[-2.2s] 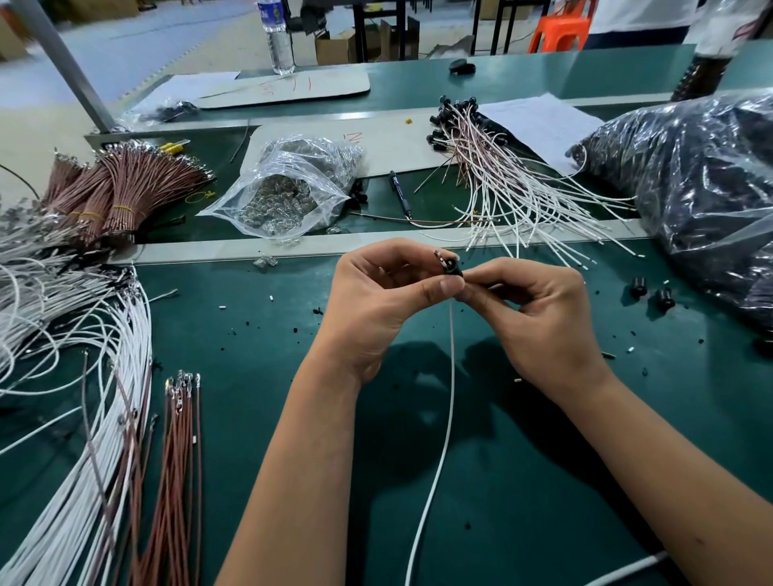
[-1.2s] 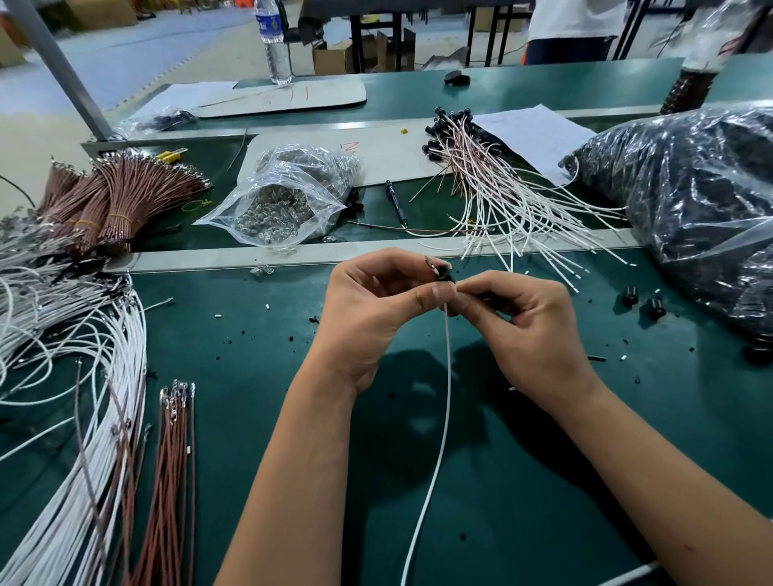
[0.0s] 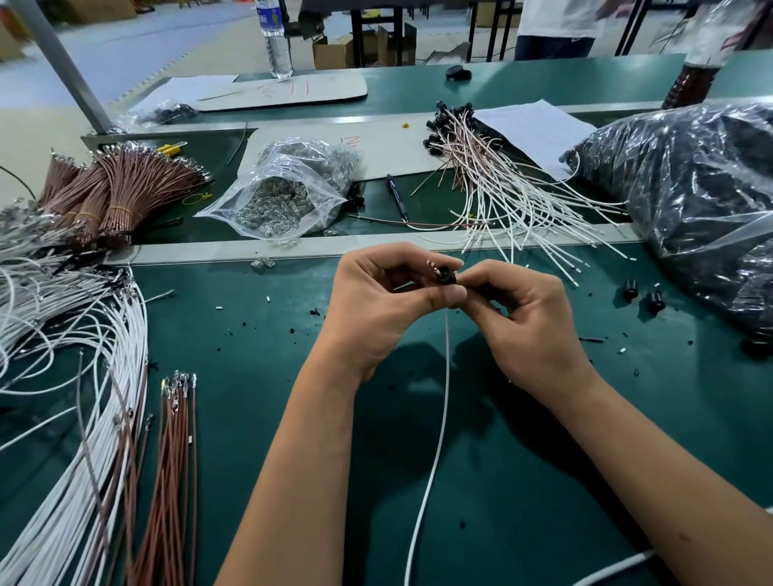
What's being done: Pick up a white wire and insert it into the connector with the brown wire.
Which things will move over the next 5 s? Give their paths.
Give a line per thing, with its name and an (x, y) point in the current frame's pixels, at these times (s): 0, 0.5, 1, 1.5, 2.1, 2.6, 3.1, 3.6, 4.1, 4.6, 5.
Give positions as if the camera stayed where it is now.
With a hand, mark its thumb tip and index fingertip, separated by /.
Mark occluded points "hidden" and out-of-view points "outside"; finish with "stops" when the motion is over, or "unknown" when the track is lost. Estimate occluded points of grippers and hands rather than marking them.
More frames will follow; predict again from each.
black connector: (446, 275) (446, 278) (447, 279) (450, 284) (448, 289) (452, 288) (455, 288) (456, 284) (459, 278) (453, 283) (453, 285)
white wire: (443, 423) (441, 426) (446, 423) (445, 428) (437, 429) (417, 432) (410, 429) (406, 431) (401, 427) (398, 429) (405, 431)
brown wire: (586, 340) (582, 330) (588, 332) (598, 347) (598, 351) (596, 345) (595, 343) (589, 309) (589, 308) (586, 307) (545, 313)
left hand: (462, 300)/(454, 271) (464, 303)/(454, 274) (456, 302)/(437, 282) (460, 306)/(431, 283) (442, 307)/(427, 288) (447, 304)/(427, 288) (442, 302)/(430, 288) (453, 297)/(435, 286) (456, 294)/(449, 292) (443, 299)/(440, 296) (435, 294)/(439, 290)
right hand: (448, 292)/(445, 288) (447, 295)/(449, 300) (449, 292)/(444, 282) (446, 299)/(450, 285) (439, 306)/(444, 280) (442, 304)/(446, 277) (444, 299)/(447, 274) (444, 297)/(451, 273) (450, 293)/(453, 271) (446, 294)/(447, 274) (448, 290)/(446, 270)

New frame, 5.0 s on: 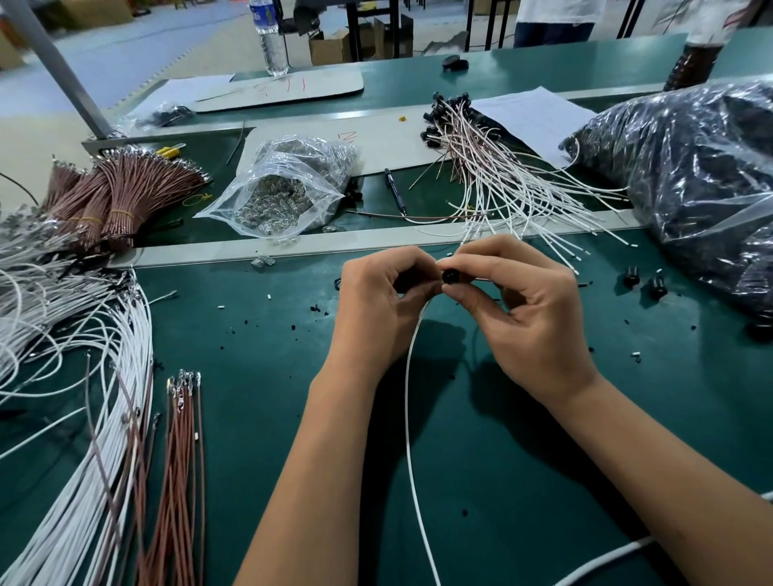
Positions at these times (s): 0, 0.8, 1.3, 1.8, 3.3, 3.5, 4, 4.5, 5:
black connector: (451, 277) (464, 254) (268, 237) (244, 249) (453, 276) (454, 281) (448, 286) (439, 300) (444, 302)
white wire: (407, 423) (377, 419) hidden hidden (361, 516) (358, 519) (363, 536) (364, 543) (362, 545)
brown wire: (543, 302) (469, 313) (356, 291) (339, 297) (422, 369) (425, 371) (409, 391) (376, 399) (368, 409)
small metal clip: hidden hidden hidden hidden (471, 272) (465, 277) (458, 285) (449, 299) (452, 297)
left hand: (434, 287)/(437, 282) (460, 298)/(454, 289) (281, 239)/(271, 248) (257, 252)/(241, 250) (453, 293)/(458, 273) (452, 297)/(458, 276) (442, 302)/(450, 281) (437, 315)/(440, 298) (446, 318)/(442, 302)
right hand: (445, 282)/(443, 262) (456, 270)/(455, 258) (343, 225)/(347, 237) (287, 246)/(288, 247) (484, 266)/(482, 271) (473, 269)/(476, 274) (462, 282)/(468, 290) (454, 301)/(463, 310) (454, 301)/(462, 305)

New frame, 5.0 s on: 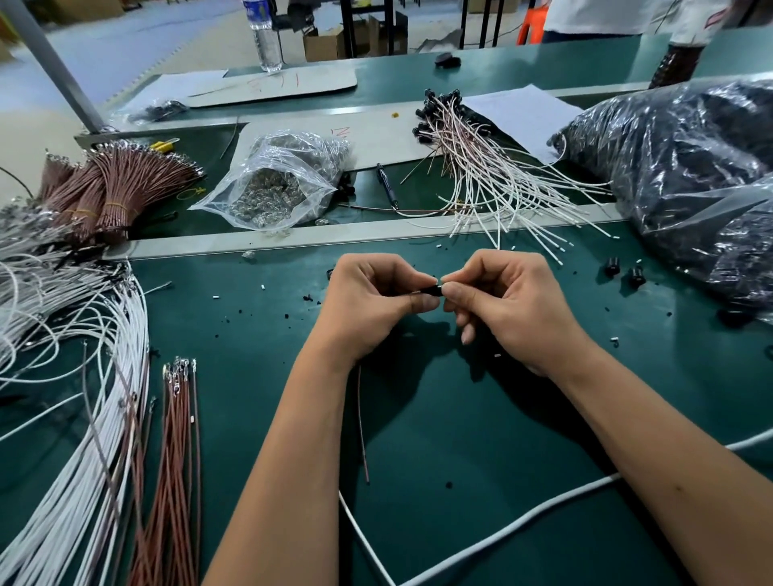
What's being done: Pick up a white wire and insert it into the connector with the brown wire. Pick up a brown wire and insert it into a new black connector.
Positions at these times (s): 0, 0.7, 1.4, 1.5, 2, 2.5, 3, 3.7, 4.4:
black connector: (432, 290) (435, 284) (457, 214) (474, 202) (461, 135) (454, 94) hidden hidden hidden
white wire: (353, 520) (355, 510) (440, 358) (454, 365) (506, 312) (526, 182) hidden hidden hidden
brown wire: (359, 393) (363, 387) (517, 371) (498, 351) (496, 236) hidden hidden hidden hidden
left hand: (434, 305)/(430, 290) (437, 302)/(432, 283) (470, 230)/(445, 242) (485, 215)/(460, 225) (466, 132)/(468, 150) (506, 164)/(501, 159) (621, 269)/(636, 246) (510, 303)/(508, 291) (160, 304)/(177, 297)
right hand: (442, 289)/(449, 293) (448, 278)/(451, 286) (447, 274)/(445, 287) (460, 263)/(456, 286) (490, 161)/(480, 180) (461, 93)/(468, 115) (586, 147)/(582, 160) (509, 214)/(508, 224) (216, 367)/(255, 373)

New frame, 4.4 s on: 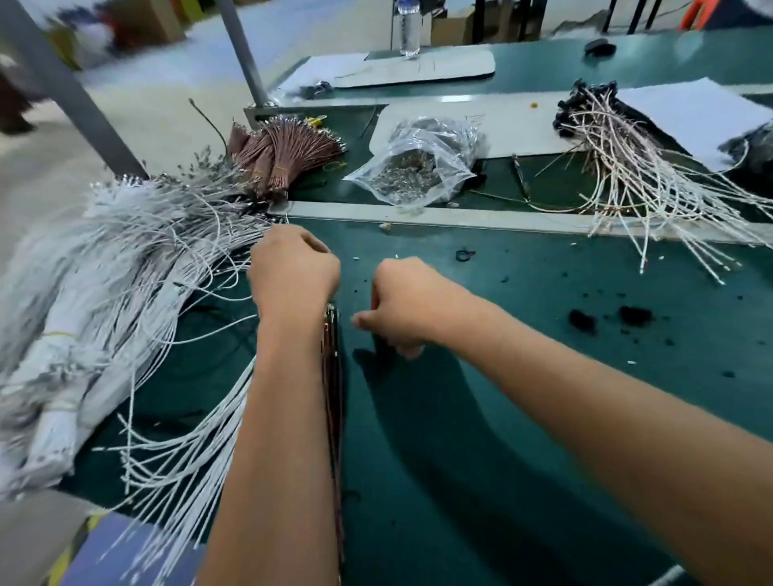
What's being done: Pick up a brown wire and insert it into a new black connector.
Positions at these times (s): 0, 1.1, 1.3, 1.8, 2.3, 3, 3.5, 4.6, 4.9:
black connector: (582, 320) (582, 320) (582, 320) (577, 302) hidden hidden (580, 260) (602, 258) (602, 261)
brown wire: hidden (557, 225) (639, 252) (711, 225) (703, 230) (737, 226) (745, 233) (746, 242) (751, 248)
brown wire: hidden (522, 292) (483, 243) (453, 319) stops
left hand: (321, 256)/(333, 252) (521, 250)/(522, 249) (463, 262)/(462, 249) (580, 301)/(579, 295) (602, 291)/(596, 282) (555, 252)/(556, 240) (570, 278)/(583, 251) (601, 273)/(578, 245) (599, 280)/(579, 259)
right hand: (359, 316)/(392, 328) (580, 185)/(584, 209) (714, 184)/(693, 208) (712, 222)/(723, 212) (698, 224)/(702, 223) (665, 235)/(667, 235) (641, 243)/(662, 237) (632, 248)/(653, 246) (626, 251)/(635, 252)

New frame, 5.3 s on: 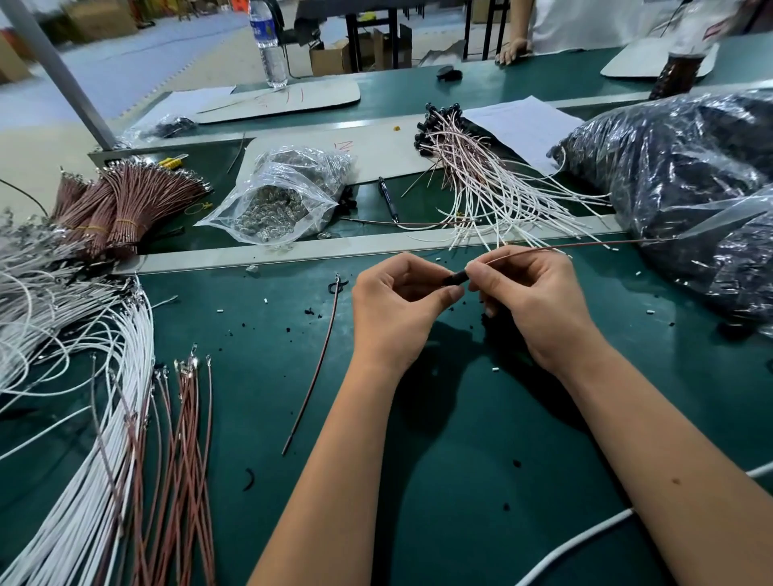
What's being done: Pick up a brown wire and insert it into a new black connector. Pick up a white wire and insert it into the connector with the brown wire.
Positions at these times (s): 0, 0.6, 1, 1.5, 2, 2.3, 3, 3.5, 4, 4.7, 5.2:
black connector: (457, 279) (465, 297) (475, 298) (463, 288) hidden hidden hidden hidden hidden (410, 286) (427, 298)
brown wire: (562, 246) (552, 228) (546, 230) (498, 242) (385, 223) (303, 276) (264, 337) (235, 382) (439, 355) (419, 383) (392, 393)
white wire: hidden hidden hidden hidden hidden hidden (125, 380) (247, 243) (399, 237) (512, 238) (526, 230)
left hand: (460, 295)/(446, 283) (470, 312)/(466, 293) (472, 304)/(461, 294) (471, 297)/(450, 276) (410, 244)/(398, 240) (249, 210)/(237, 216) (62, 323)/(40, 335) (239, 269)/(227, 265) (414, 244)/(407, 242) (405, 288)/(426, 275) (422, 295)/(430, 290)
right hand: (470, 263)/(470, 275) (464, 262)/(470, 280) (457, 269)/(463, 282) (457, 262)/(463, 287) (435, 303)/(445, 310) (372, 357)/(391, 362) (131, 335)/(130, 333) (245, 139)/(245, 145) (416, 302)/(427, 313) (491, 243)/(496, 239) (502, 234)/(512, 237)

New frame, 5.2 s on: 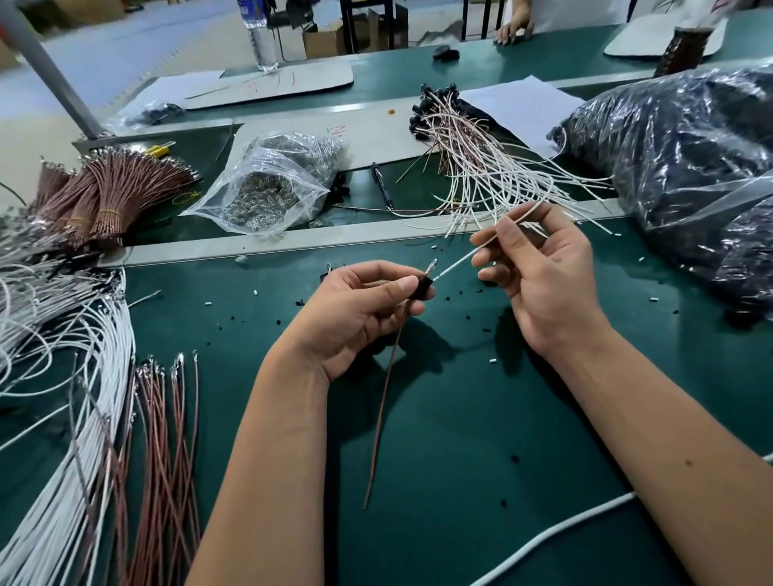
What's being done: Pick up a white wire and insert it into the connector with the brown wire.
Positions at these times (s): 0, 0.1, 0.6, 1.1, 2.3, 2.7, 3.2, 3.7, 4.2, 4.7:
black connector: (422, 288) (422, 289) (423, 292) (427, 289) (430, 271) (432, 268) (434, 272) (438, 269) (436, 268) (438, 274)
brown wire: (385, 387) (382, 388) (373, 388) (373, 385) (411, 281) (413, 278) (415, 280) (420, 279) (416, 276) (418, 283)
white wire: (525, 215) (524, 216) (516, 216) (506, 218) (511, 219) (514, 220) (514, 221) (521, 222) (513, 220) (512, 219)
left hand: (416, 285)/(424, 280) (417, 286)/(425, 281) (419, 291)/(428, 288) (427, 299)/(430, 286) (435, 287)/(424, 270) (432, 289)/(427, 268) (430, 285)/(427, 271) (432, 290)/(429, 272) stops
right hand: (500, 219)/(510, 223) (500, 220)/(510, 222) (481, 233)/(493, 230) (451, 264)/(468, 250) (454, 261)/(469, 249) (453, 260)/(470, 247) (451, 266)/(471, 251) (462, 255)/(479, 241) (459, 257)/(469, 241) (455, 264)/(471, 248)

